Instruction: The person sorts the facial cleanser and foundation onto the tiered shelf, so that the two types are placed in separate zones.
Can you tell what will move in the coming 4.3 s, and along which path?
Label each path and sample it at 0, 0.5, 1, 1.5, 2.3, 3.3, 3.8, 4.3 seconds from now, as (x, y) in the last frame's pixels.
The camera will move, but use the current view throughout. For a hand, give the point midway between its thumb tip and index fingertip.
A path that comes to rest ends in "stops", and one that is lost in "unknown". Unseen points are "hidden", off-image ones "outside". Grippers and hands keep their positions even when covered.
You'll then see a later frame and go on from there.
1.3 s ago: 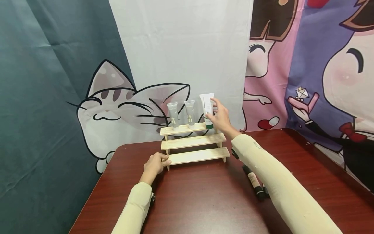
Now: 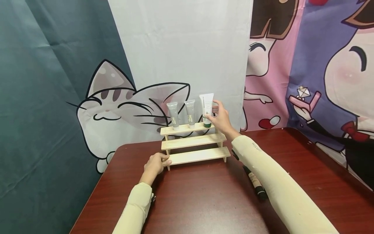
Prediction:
slim black and beige foundation tube: (255, 181) (255, 181) (255, 181) (255, 181) (255, 181) (255, 182) (254, 181) (244, 174)
right hand: (209, 108) (215, 116) (222, 126) (232, 139) (245, 160) (248, 174) (246, 174) (238, 168)

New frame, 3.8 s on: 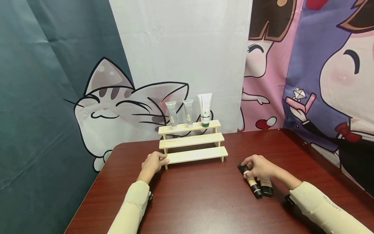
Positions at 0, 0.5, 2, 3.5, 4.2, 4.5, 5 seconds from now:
slim black and beige foundation tube: (251, 180) (241, 173) (222, 155) (207, 144) (200, 141) (197, 139) (192, 138)
right hand: (243, 173) (235, 167) (217, 148) (204, 139) (197, 135) (195, 133) (190, 132)

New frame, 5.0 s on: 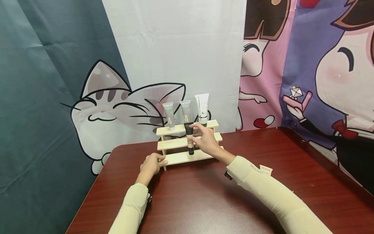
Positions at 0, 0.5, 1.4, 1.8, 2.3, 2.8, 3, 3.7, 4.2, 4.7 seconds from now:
slim black and beige foundation tube: (190, 138) (185, 136) (178, 133) (175, 132) stops
right hand: (188, 133) (183, 131) (176, 127) (174, 127) (173, 128) (173, 129) (174, 132) (178, 138) (183, 140) (188, 144)

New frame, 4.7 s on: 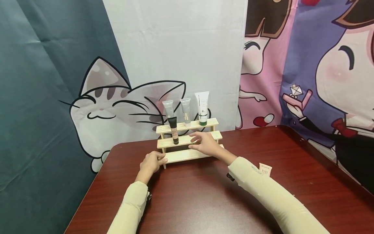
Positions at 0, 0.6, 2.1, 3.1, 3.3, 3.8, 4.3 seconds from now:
pale pink BB cream tube with black cap: (265, 170) (265, 170) (265, 170) (265, 170) (265, 170) (264, 178) (261, 178)
right hand: (188, 142) (200, 145) (241, 155) (262, 167) (263, 170) (261, 172) (256, 173)

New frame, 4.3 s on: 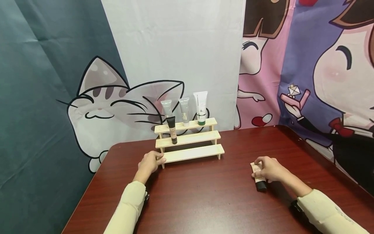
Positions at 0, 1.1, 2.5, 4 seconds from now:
pale pink BB cream tube with black cap: (259, 176) (243, 165) (222, 150) (202, 128)
right hand: (254, 173) (237, 161) (217, 144) (201, 124)

